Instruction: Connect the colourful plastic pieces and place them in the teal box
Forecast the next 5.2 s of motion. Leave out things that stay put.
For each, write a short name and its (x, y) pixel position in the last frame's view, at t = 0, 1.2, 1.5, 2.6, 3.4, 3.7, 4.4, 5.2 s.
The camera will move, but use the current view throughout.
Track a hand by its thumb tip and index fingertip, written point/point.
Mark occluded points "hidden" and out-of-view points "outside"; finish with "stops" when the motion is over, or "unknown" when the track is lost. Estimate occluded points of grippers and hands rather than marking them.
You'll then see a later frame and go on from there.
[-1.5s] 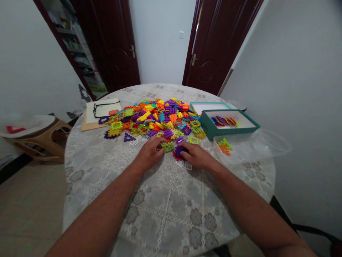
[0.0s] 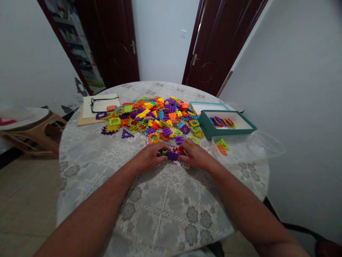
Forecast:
stack of green and red plastic pieces: (165, 152) (170, 153) (171, 151) (172, 152) (171, 150) (171, 150) (169, 149) (173, 151)
purple square toothed piece: (172, 155) (173, 157) (174, 156) (173, 165) (173, 165) (173, 165) (173, 166) (187, 137)
left hand: (166, 158)/(171, 152) (167, 159)/(173, 153) (167, 159)/(173, 149) (168, 157)/(170, 153) (166, 155)/(170, 141) (166, 154)/(170, 142) (166, 153)/(170, 146) (167, 156)/(172, 146)
right hand: (179, 156)/(180, 152) (188, 148)/(189, 148) (183, 149)/(183, 151) (193, 143)/(193, 141) (179, 150)/(178, 151) (179, 151)/(177, 152) (179, 168)/(179, 162) (188, 148)/(185, 146)

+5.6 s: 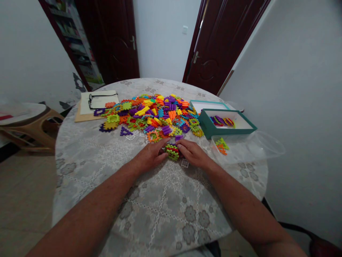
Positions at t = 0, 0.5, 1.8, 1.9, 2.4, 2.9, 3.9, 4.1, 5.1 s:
stack of green and red plastic pieces: (172, 151) (172, 151) (222, 119) (224, 118) (230, 122) stops
small white lattice pieces: (185, 163) (185, 163) (185, 163) (185, 163) (185, 163) (185, 163) (185, 165) (185, 159) (179, 155)
left hand: (166, 154)/(172, 140) (167, 155)/(174, 142) (167, 154)/(171, 149) (167, 154)/(171, 149) (169, 157)/(173, 151) (171, 158)/(174, 152) (175, 160)/(176, 159) (175, 158)/(175, 157) (168, 149)/(172, 147)
right hand: (178, 147)/(177, 151) (174, 158)/(173, 152) (219, 120)/(221, 118) (220, 120)/(222, 118) (191, 157)/(189, 150) (190, 158)/(192, 155) (189, 167)/(187, 164) (185, 165)/(186, 161) (177, 160)/(175, 146)

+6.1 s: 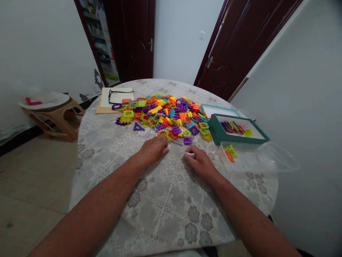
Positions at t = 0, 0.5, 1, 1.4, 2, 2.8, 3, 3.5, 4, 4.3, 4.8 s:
small white lattice pieces: (189, 154) (190, 153) (195, 149) (277, 136) (273, 146) (267, 161) stops
purple ridged plastic pieces: (188, 141) (188, 141) (188, 141) (188, 141) (188, 141) (189, 142) (190, 142) (184, 135) (175, 132) (182, 131) (192, 130)
left hand: (167, 150)/(166, 147) (171, 150)/(172, 150) (182, 152)/(180, 148) (164, 131)/(163, 128) (154, 128)/(155, 125) (161, 139)/(164, 128) (161, 140)/(165, 130) (161, 140)/(167, 130) (161, 140)/(167, 130) (162, 141)/(167, 131) (162, 135)/(166, 130)
right hand: (186, 156)/(187, 157) (186, 156)/(185, 154) (193, 150)/(193, 150) (275, 136)/(273, 132) (257, 140)/(252, 136) (187, 144)/(186, 138) (188, 144)/(187, 140) (182, 137)/(181, 135) (175, 135)/(173, 132) (180, 135)/(179, 126) (189, 134)/(189, 130)

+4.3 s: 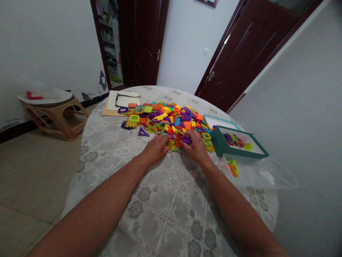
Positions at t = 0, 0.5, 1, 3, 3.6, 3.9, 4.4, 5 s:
purple ridged plastic pieces: (186, 140) (196, 140) (190, 144) (193, 134) (214, 121) stops
stack of orange and yellow plastic pieces: hidden hidden hidden (167, 153) (166, 153) (167, 153) (174, 157) (175, 155)
left hand: (166, 149)/(171, 138) (167, 143)/(171, 138) (167, 143)/(172, 137) (166, 142)/(170, 139) (164, 158)/(165, 150) (165, 157)/(165, 151) (169, 156)/(169, 156) (169, 154)/(167, 156)
right hand: (185, 143)/(184, 134) (194, 144)/(193, 139) (187, 146)/(188, 144) (189, 138)/(190, 135) unknown

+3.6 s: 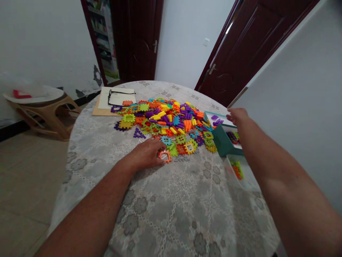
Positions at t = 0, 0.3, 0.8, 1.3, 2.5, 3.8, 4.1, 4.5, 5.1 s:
stack of orange and yellow plastic pieces: (165, 156) (165, 156) (173, 161) (174, 159) (170, 166) (172, 164) (171, 160) stops
left hand: (163, 161)/(164, 153) (163, 161)/(163, 154) (168, 160)/(168, 161) (168, 158)/(166, 160) (168, 167)/(172, 165) (167, 168)/(172, 159) (165, 167)/(173, 151) (167, 164)/(175, 148) (172, 165)/(168, 162)

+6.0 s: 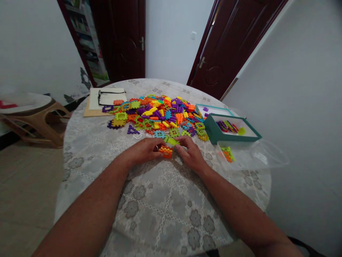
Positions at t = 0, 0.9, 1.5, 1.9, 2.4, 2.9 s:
lime green square piece: (172, 142) (169, 150) stops
green lattice square piece: (185, 134) (185, 135) (182, 142) (181, 144) (173, 144) (167, 146)
left hand: (164, 156)/(166, 151) (163, 156)/(165, 153) (164, 156)/(163, 153) (164, 155)/(163, 153) (163, 155)/(167, 149) (161, 154)/(169, 141)
right hand: (177, 146)/(176, 141) (185, 139)/(185, 133) (182, 143)/(185, 137) (180, 145)/(184, 142) (179, 146)/(175, 140) (170, 156)/(166, 144)

